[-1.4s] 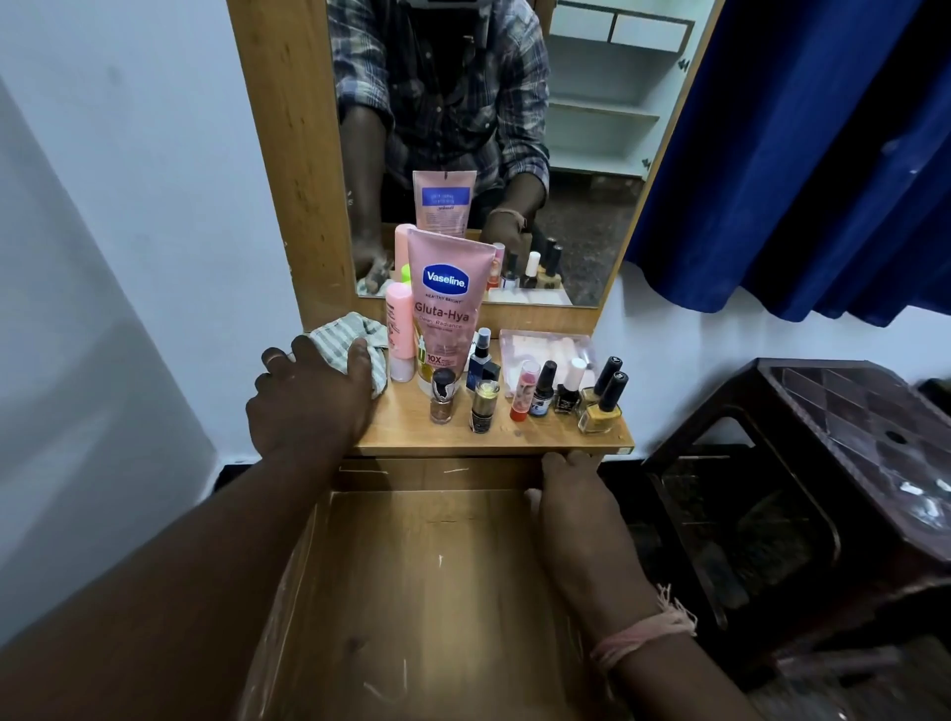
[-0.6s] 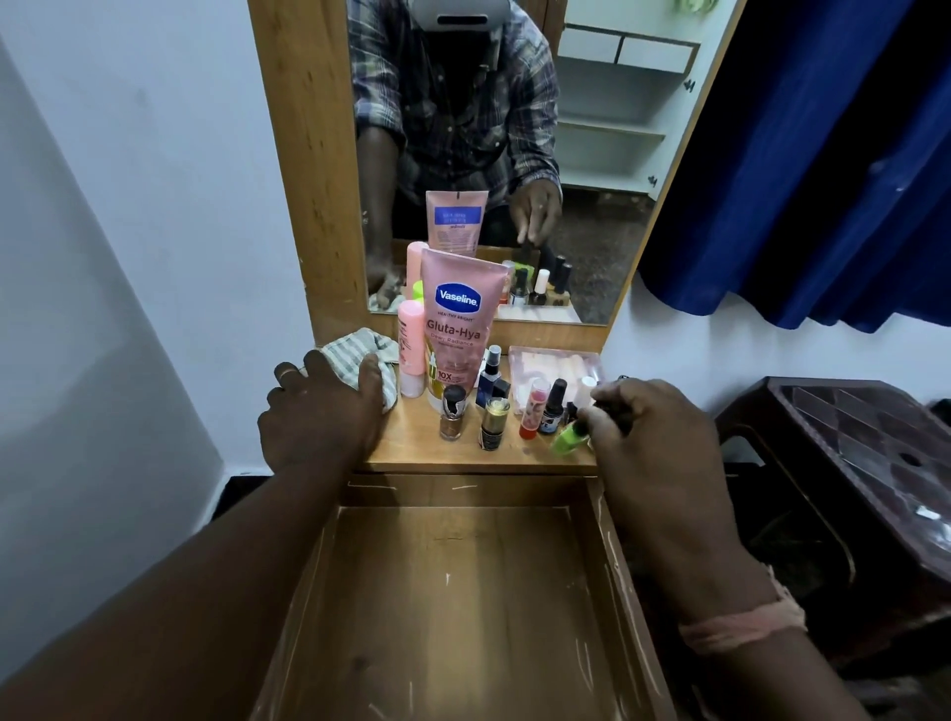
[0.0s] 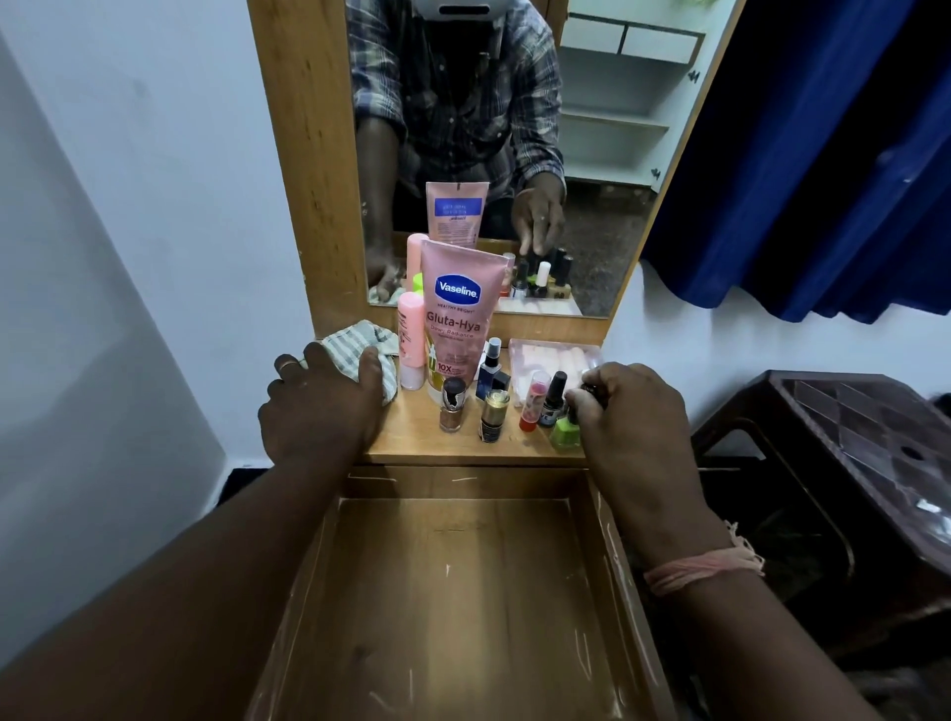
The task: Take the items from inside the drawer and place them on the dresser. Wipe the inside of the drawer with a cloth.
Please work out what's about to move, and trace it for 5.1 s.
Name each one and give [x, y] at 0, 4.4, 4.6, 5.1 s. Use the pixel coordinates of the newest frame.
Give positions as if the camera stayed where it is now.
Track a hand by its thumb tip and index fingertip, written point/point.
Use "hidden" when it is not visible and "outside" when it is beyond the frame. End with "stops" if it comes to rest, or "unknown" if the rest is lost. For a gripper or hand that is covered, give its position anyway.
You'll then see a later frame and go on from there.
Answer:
striped white cloth: [364, 352] [512, 504] [534, 502] [504, 507]
left hand: [374, 351]/[318, 360] [333, 651]/[325, 578] stops
right hand: [574, 386]/[583, 388] [512, 499]/[524, 495] [510, 506]/[527, 497] [498, 553]/[488, 513]

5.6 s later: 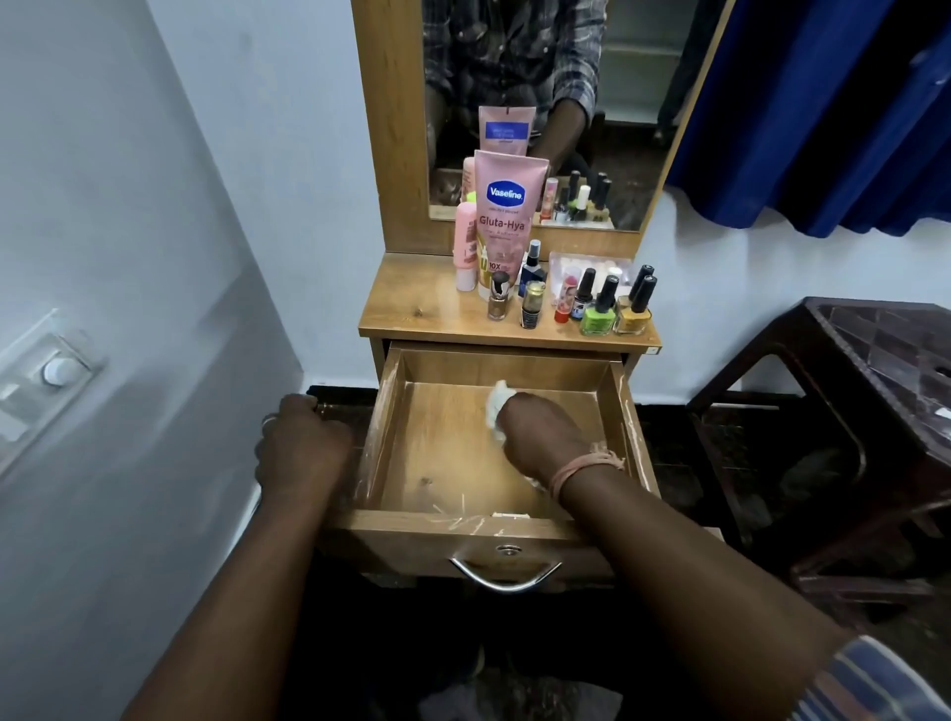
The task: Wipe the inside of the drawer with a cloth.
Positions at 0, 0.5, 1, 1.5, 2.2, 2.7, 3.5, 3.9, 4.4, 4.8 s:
striped white cloth: [502, 410] [423, 388] [426, 435] [434, 445] [366, 474] [391, 470] [401, 490] [427, 418] [416, 412] [411, 475]
left hand: [328, 431]/[310, 406] [357, 439]/[352, 430] [350, 445]/[360, 430] [352, 451]/[364, 434] [324, 445]/[325, 423] [334, 440]/[332, 422] [338, 448]/[341, 428] [357, 420]/[372, 417] [347, 453]/[385, 412] [346, 457]/[383, 415]
right hand: [505, 424]/[502, 428] [435, 417]/[426, 396] [417, 425]/[409, 409] [422, 432]/[405, 432] [367, 488]/[347, 497] [385, 456]/[376, 458] [400, 475]/[374, 479] [434, 400]/[429, 386] [412, 398]/[410, 386] [400, 446]/[401, 443]

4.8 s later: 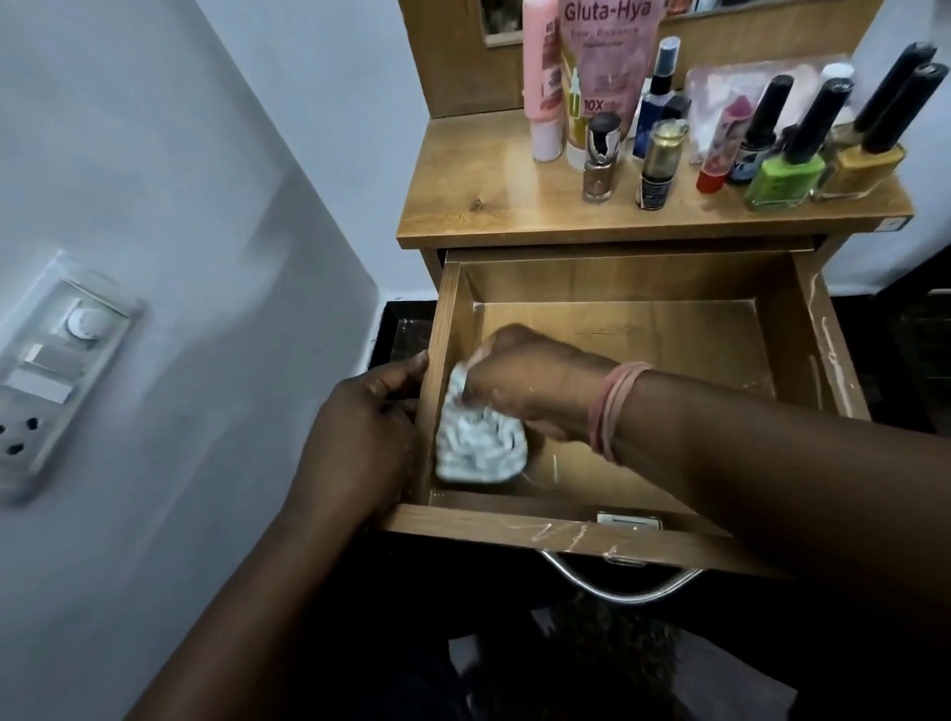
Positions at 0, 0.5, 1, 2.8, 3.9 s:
striped white cloth: [478, 434] [469, 464] [483, 388] [561, 456] [763, 350]
left hand: [392, 415]/[436, 356] [399, 414]/[434, 352] [401, 414]/[438, 351] [419, 375]/[428, 339] [437, 329]/[438, 328]
right hand: [462, 396]/[464, 392] [458, 381]/[466, 386] [480, 356]/[467, 367] [605, 438]/[571, 432] [666, 366]/[673, 366]

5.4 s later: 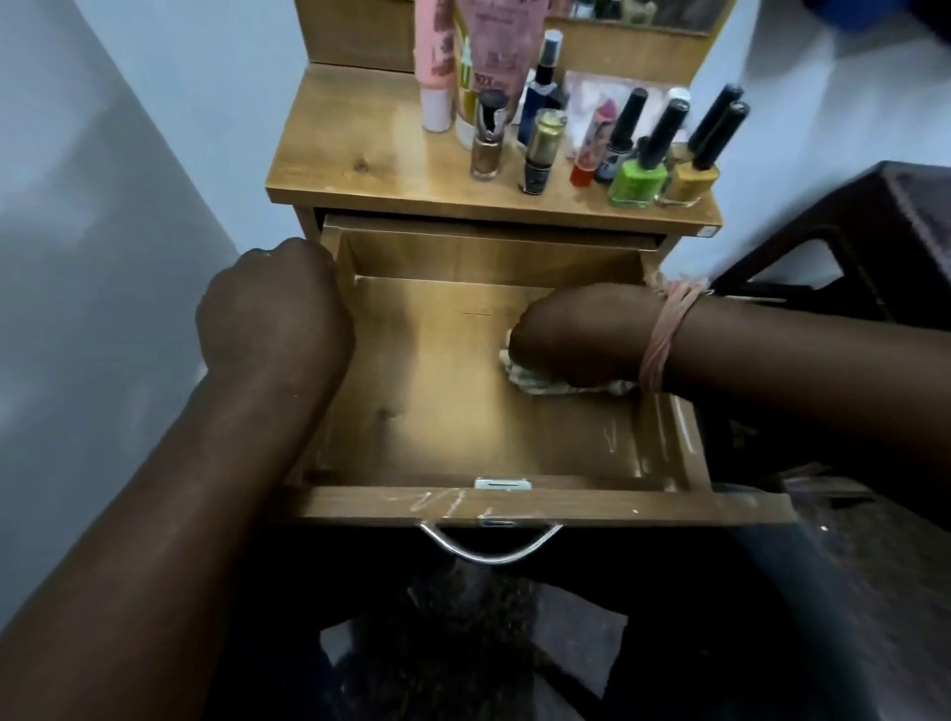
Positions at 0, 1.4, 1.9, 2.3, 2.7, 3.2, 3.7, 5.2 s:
striped white cloth: [542, 379] [612, 458] [615, 456] [611, 442] [673, 328] [691, 433] [621, 257] [733, 464]
left hand: [298, 298]/[321, 289] [297, 330]/[284, 277] [303, 342]/[294, 292] [297, 339]/[290, 293] [305, 341]/[303, 300] [306, 340]/[311, 309] [310, 347]/[312, 329] [225, 497]/[246, 477]
right hand: [545, 381]/[550, 391] [620, 438]/[639, 433] [605, 436]/[605, 426] [600, 439]/[602, 415] [588, 402]/[587, 380] [705, 457]/[673, 443] [661, 312]/[634, 284] [744, 536]/[724, 515]

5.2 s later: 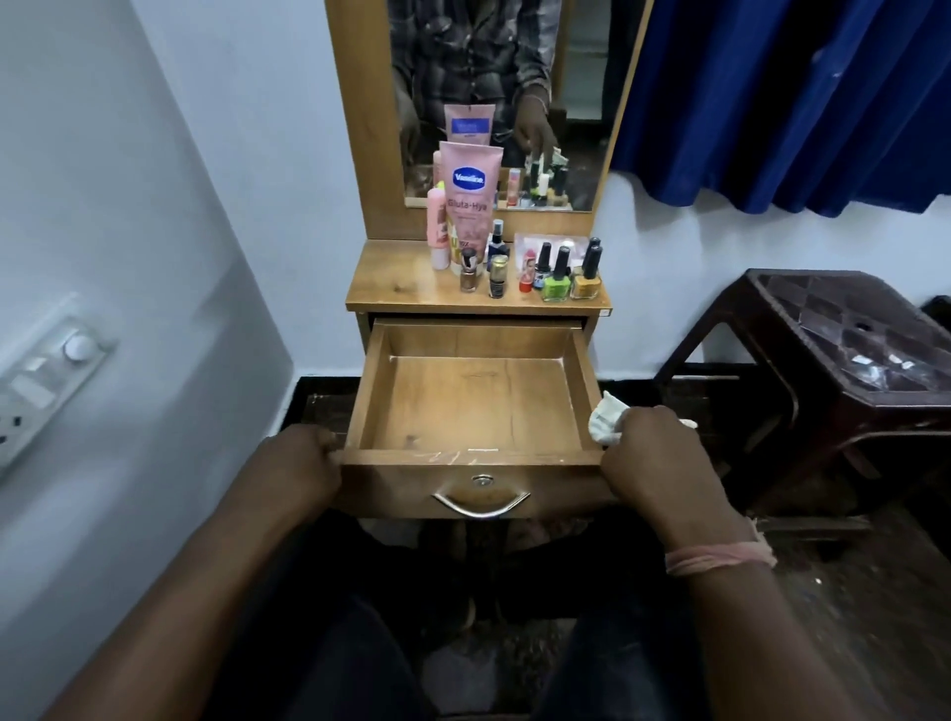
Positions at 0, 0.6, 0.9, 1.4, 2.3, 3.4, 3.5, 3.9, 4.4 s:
striped white cloth: [611, 419] [431, 436] [464, 436] [351, 441] [438, 441] [384, 430] [401, 446] [401, 436] [456, 434]
left hand: [330, 458]/[339, 454] [330, 455]/[332, 445] [302, 459]/[329, 452] [299, 443]/[313, 454] [336, 458]/[332, 444] [342, 427]/[351, 400] [341, 430]/[352, 402] [340, 423]/[346, 397] [342, 420]/[347, 400]
right hand: [620, 457]/[614, 452] [447, 491]/[437, 465] [448, 502]/[454, 498] [349, 503]/[340, 492] [466, 459]/[451, 461] [375, 445]/[367, 428] [377, 447]/[379, 435] [395, 442]/[381, 443] [476, 445]/[444, 451]

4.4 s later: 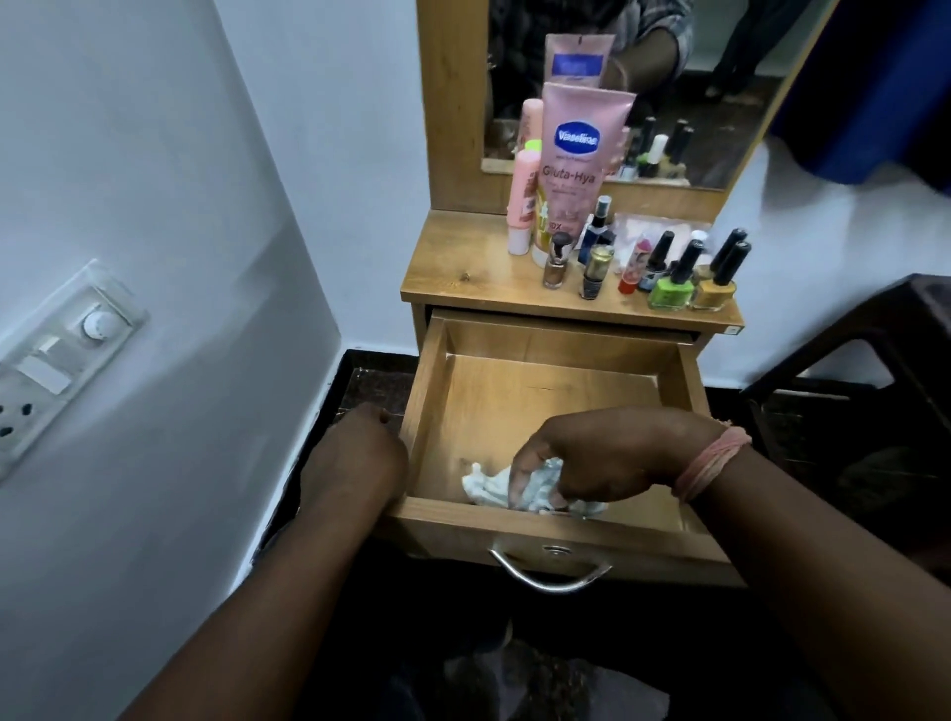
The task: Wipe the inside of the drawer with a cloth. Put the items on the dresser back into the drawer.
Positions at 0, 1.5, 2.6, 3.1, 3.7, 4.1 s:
striped white cloth: [523, 486] [630, 490] [435, 221] [432, 210] [452, 236] [452, 236]
left hand: [381, 438]/[388, 409] [377, 429]/[391, 415] [396, 405]/[409, 366] [401, 402]/[414, 358] [389, 408]/[414, 379] [391, 406]/[413, 377]
right hand: [547, 501]/[505, 506] [621, 488]/[614, 470] [450, 237]/[445, 215] [450, 224]/[449, 189] [511, 174]/[510, 175] [599, 118]/[597, 106]

